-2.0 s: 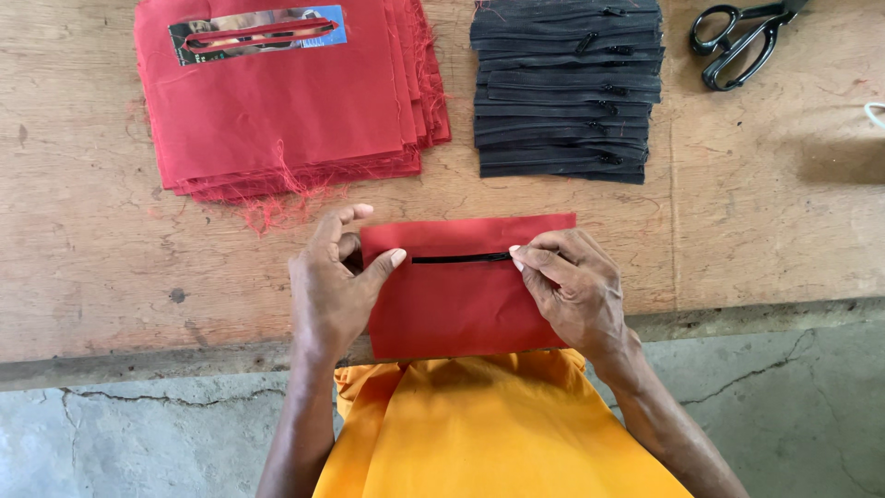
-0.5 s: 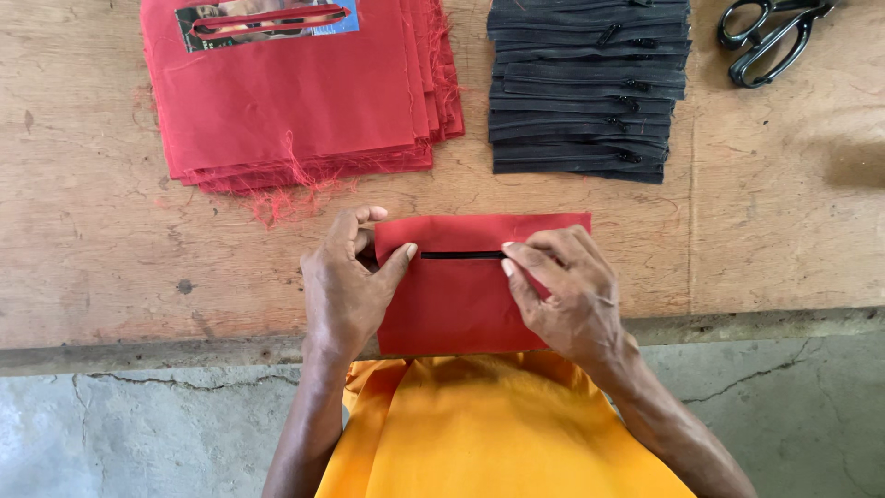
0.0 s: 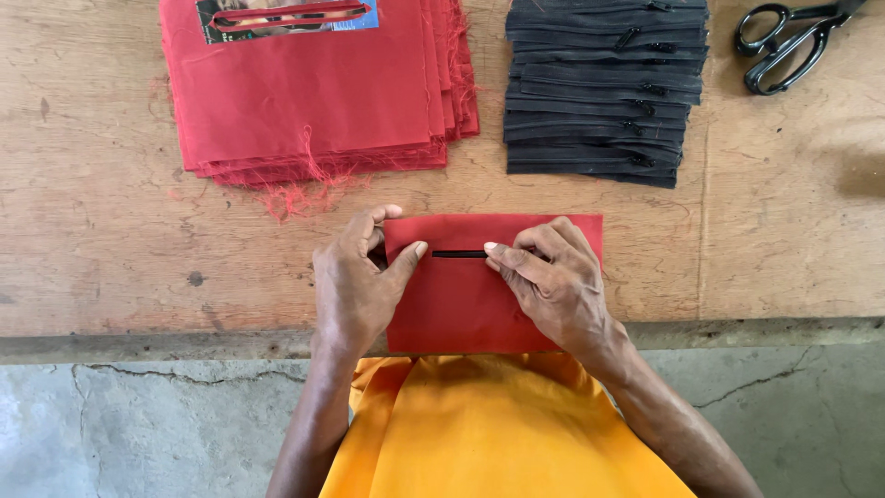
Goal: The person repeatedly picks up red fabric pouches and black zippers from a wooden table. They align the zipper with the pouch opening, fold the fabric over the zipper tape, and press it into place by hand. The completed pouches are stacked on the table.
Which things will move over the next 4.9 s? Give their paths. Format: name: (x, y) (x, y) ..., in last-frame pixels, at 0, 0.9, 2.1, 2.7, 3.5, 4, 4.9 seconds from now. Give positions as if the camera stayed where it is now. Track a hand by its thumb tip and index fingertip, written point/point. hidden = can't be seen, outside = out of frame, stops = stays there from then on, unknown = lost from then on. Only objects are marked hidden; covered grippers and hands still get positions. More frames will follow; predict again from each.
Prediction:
red fabric pouch panel with black zipper: (487, 284) (489, 280) (510, 290) (550, 312) (647, 339) (635, 305) outside
left hand: (420, 244)/(395, 208) (415, 269)/(440, 243) (497, 254)/(511, 184) (565, 293)/(575, 274) (532, 329)/(524, 314) (525, 285)/(511, 257) outside
right hand: (492, 262)/(488, 248) (497, 266)/(497, 240) (562, 247)/(572, 231) (581, 286)/(583, 266) (753, 302)/(781, 295) (744, 263)/(755, 249) outside

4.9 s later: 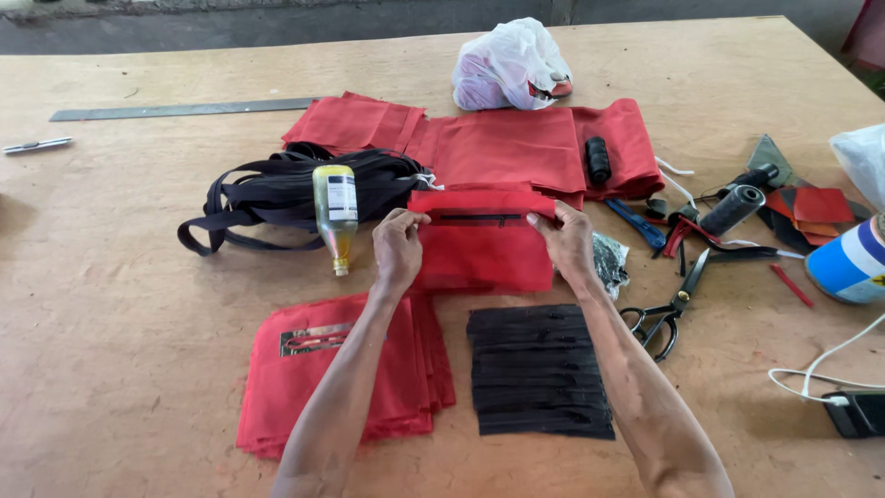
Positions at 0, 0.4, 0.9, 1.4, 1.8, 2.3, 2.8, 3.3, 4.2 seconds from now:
red fabric pouch panel with black zipper: (481, 241) (483, 226) (475, 218) stops
black zipper: hidden hidden hidden hidden hidden (532, 298) (551, 317) (527, 383) (488, 461)
left hand: (411, 225)/(424, 220) (446, 224)/(445, 192) (478, 239)/(476, 201) (513, 315)/(525, 294) (526, 335)/(533, 296) (528, 342)/(526, 282) (527, 350)/(525, 328) (541, 387)/(529, 373) (493, 491)/(486, 475)
right hand: (525, 213)/(528, 204) (510, 196)/(532, 183) (507, 223)/(508, 199) (545, 303)/(533, 298) (575, 325)/(561, 320) (552, 313)/(548, 301) (583, 346)/(585, 344) (557, 400)/(563, 391) (509, 474)/(517, 457)

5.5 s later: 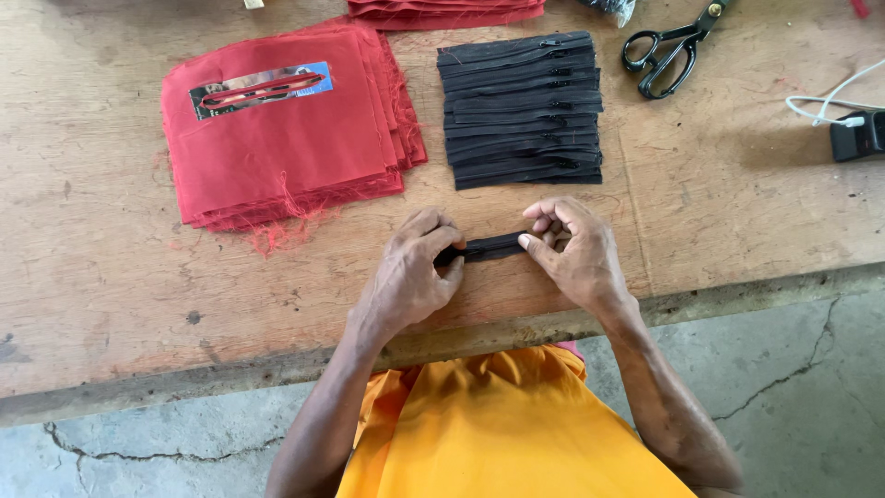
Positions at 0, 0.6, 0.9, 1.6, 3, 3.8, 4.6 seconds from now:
red fabric pouch panel with slit: (277, 126) (277, 126) (277, 126) (289, 170) (203, 200) (373, 200) (468, 354)
black zipper: (487, 248) (449, 290) stops
left hand: (457, 262)/(461, 246) (368, 193)/(358, 158) (348, 172)/(316, 135) (333, 160)/(326, 154) (28, 260)/(63, 202) (227, 236)/(207, 221) (370, 358)/(363, 335)
right hand: (522, 243)/(527, 220) (428, 204)/(421, 180) (385, 155)/(380, 138) (384, 152)/(379, 151) (299, 173)/(297, 152) (440, 170)/(444, 143) (536, 324)/(540, 313)

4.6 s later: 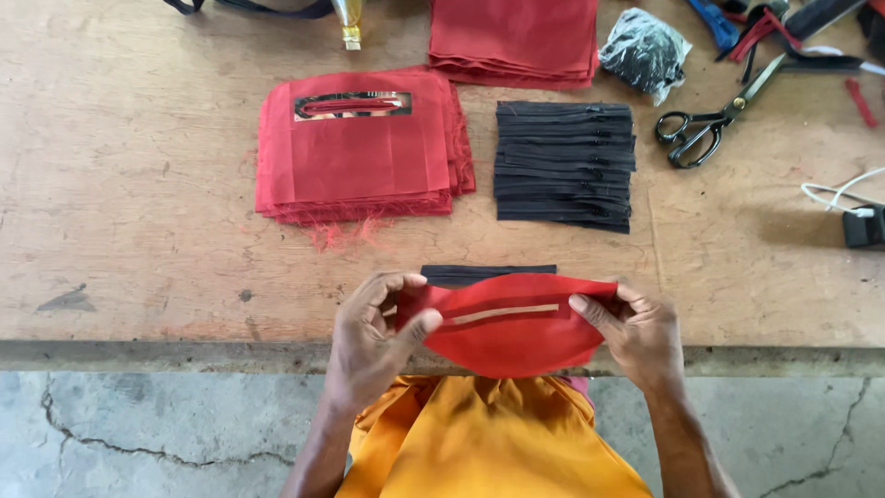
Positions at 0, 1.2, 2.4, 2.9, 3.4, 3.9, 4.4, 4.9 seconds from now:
red fabric pouch panel with slit: (507, 326) (490, 304) (485, 298) (485, 289) (485, 287) (486, 286) (486, 289) (480, 276)
left hand: (428, 312)/(425, 290) (417, 275)/(410, 269) (414, 273)/(407, 265) (416, 258)/(406, 255) (416, 256)/(407, 253) (417, 257)/(408, 254) (417, 260)/(408, 257) (429, 256)/(409, 236)
right hand: (578, 306)/(582, 297) (553, 275)/(563, 263) (547, 268)/(554, 258) (548, 257)/(556, 250) (545, 256)/(556, 247) (542, 254)/(553, 245) (550, 247)/(565, 234) (522, 254)/(521, 244)

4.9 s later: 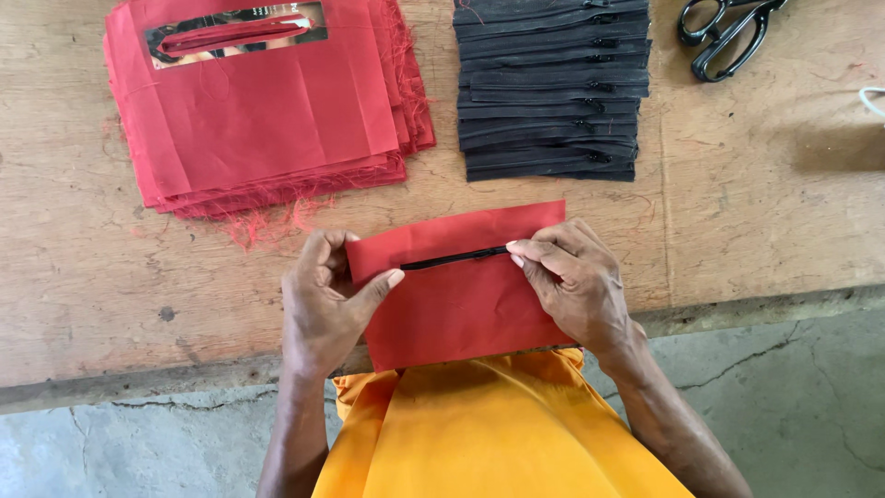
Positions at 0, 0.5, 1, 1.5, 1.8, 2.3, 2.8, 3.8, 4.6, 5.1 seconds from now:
black zipper: (458, 257) (455, 256) (451, 256) (442, 254) (440, 255) (437, 256) (430, 258) stops
left hand: (395, 271)/(364, 247) (391, 260)/(358, 213) (393, 260)/(364, 219) (396, 263)/(367, 217) (392, 267)/(352, 211) (391, 268)/(353, 221) (400, 270)/(356, 214) (418, 274)/(374, 230) (392, 269)/(344, 235) (390, 270)/(362, 240)
right hand: (515, 255)/(514, 246) (519, 259)/(516, 247) (482, 267)/(481, 254) (462, 264)/(458, 250) (461, 265)/(458, 250) (461, 266)/(458, 251) (448, 270)/(445, 254) stops

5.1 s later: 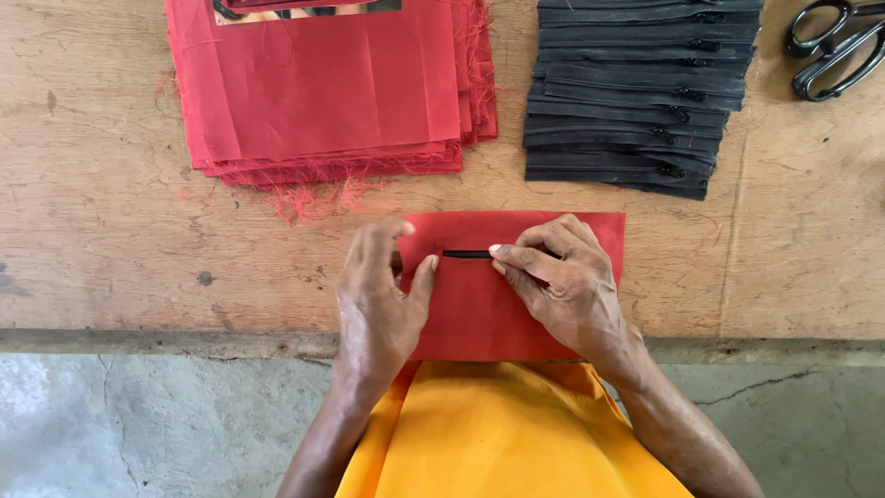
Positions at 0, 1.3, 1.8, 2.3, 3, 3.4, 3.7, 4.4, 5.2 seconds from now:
red fabric pouch panel with slit: (501, 288) (519, 284) (525, 291) (560, 311) (612, 364) (667, 339) (694, 155) outside outside
black zipper: (478, 255) (524, 251) (522, 258) (564, 291) (615, 356) (686, 316) (745, 88) outside outside
left hand: (431, 260)/(407, 227) (478, 248)/(472, 250) (436, 262)/(444, 220) (523, 291)/(548, 265) (561, 349)/(595, 329) (584, 319)/(594, 302) (606, 80)/(595, 46) outside outside
right hand: (498, 265)/(495, 249) (569, 259)/(574, 243) (609, 239)/(616, 208) (619, 303)/(636, 227) (675, 334)/(688, 316) (781, 287)/(803, 268) (853, 52)/(854, 39) outside outside

